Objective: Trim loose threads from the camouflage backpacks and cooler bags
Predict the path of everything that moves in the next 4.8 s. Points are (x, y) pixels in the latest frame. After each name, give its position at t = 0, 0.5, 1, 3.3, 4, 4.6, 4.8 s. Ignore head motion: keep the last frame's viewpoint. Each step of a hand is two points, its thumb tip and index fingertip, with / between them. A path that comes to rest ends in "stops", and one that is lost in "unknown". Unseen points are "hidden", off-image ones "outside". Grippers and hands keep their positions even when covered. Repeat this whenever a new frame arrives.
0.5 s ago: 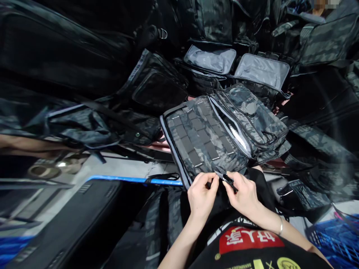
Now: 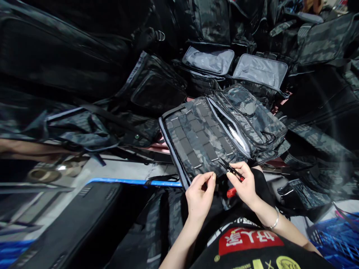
camouflage backpack: (223, 137) (223, 137) (224, 137) (228, 155) (229, 156) (233, 163) (234, 167)
black thread snips with red ribbon: (232, 170) (227, 178) (229, 177) (237, 113) (237, 113) (239, 120) (243, 122)
left hand: (214, 177)/(215, 177) (211, 173)/(211, 179) (204, 173)/(205, 180) (173, 169)/(157, 157) (212, 153)/(212, 160) (148, 120)/(156, 123) (151, 130)/(158, 129)
right hand: (228, 175)/(230, 169) (229, 184)/(228, 177) (230, 181)/(226, 176) (231, 120)/(232, 124) (231, 119)/(231, 123) (233, 122)/(233, 126) (237, 124)/(237, 125)

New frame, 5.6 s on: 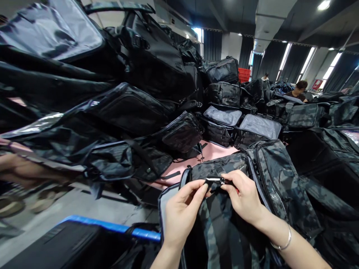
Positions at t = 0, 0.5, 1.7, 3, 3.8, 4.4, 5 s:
camouflage backpack: (247, 213) (249, 214) (245, 213) (246, 207) (234, 184) (235, 183) (239, 182)
black thread snips with red ribbon: (219, 180) (223, 182) (227, 181) (235, 168) (283, 198) (280, 204) (282, 205)
left hand: (206, 188)/(205, 185) (206, 189)/(207, 187) (206, 182)/(205, 187) (221, 168)/(219, 172) (213, 185)/(211, 176) (256, 208)/(262, 201) (257, 211)/(263, 204)
right hand: (226, 184)/(220, 179) (230, 187)/(224, 183) (233, 188)/(230, 178) (229, 169)/(229, 173) (280, 198)/(276, 195) (275, 201)/(273, 200) (276, 204)/(276, 201)

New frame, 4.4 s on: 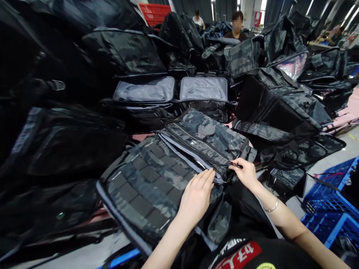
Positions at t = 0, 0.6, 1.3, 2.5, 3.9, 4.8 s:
camouflage backpack: (179, 173) (182, 170) (184, 168) (176, 178) (180, 183) (187, 189)
black thread snips with red ribbon: (236, 164) (237, 165) (241, 177) (252, 153) (257, 156) (259, 158)
left hand: (212, 184)/(217, 173) (212, 186)/(217, 177) (214, 184)/(213, 184) (205, 202)/(204, 205) (212, 189)/(210, 170) (126, 197)/(127, 190)
right hand: (230, 165)/(230, 164) (232, 166)/(232, 164) (235, 176)/(233, 178) (245, 155)/(246, 155) (249, 157)/(249, 156) (250, 161)/(252, 159)

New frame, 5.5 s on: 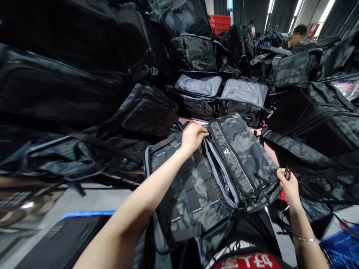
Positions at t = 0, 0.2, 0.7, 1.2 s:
left hand: (208, 134)/(207, 135) (229, 194)/(230, 198) (224, 219)/(230, 209) (186, 241)/(188, 226)

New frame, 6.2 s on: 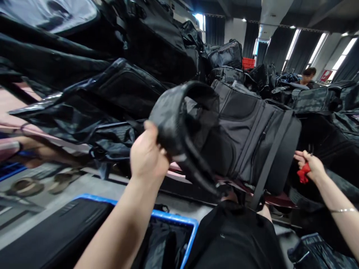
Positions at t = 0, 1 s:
camouflage backpack: (236, 142) (229, 137)
black thread snips with red ribbon: (307, 158) (261, 166)
left hand: (152, 117)/(168, 124) (223, 184)/(221, 186)
right hand: (302, 147)/(297, 153) (267, 168)/(260, 155)

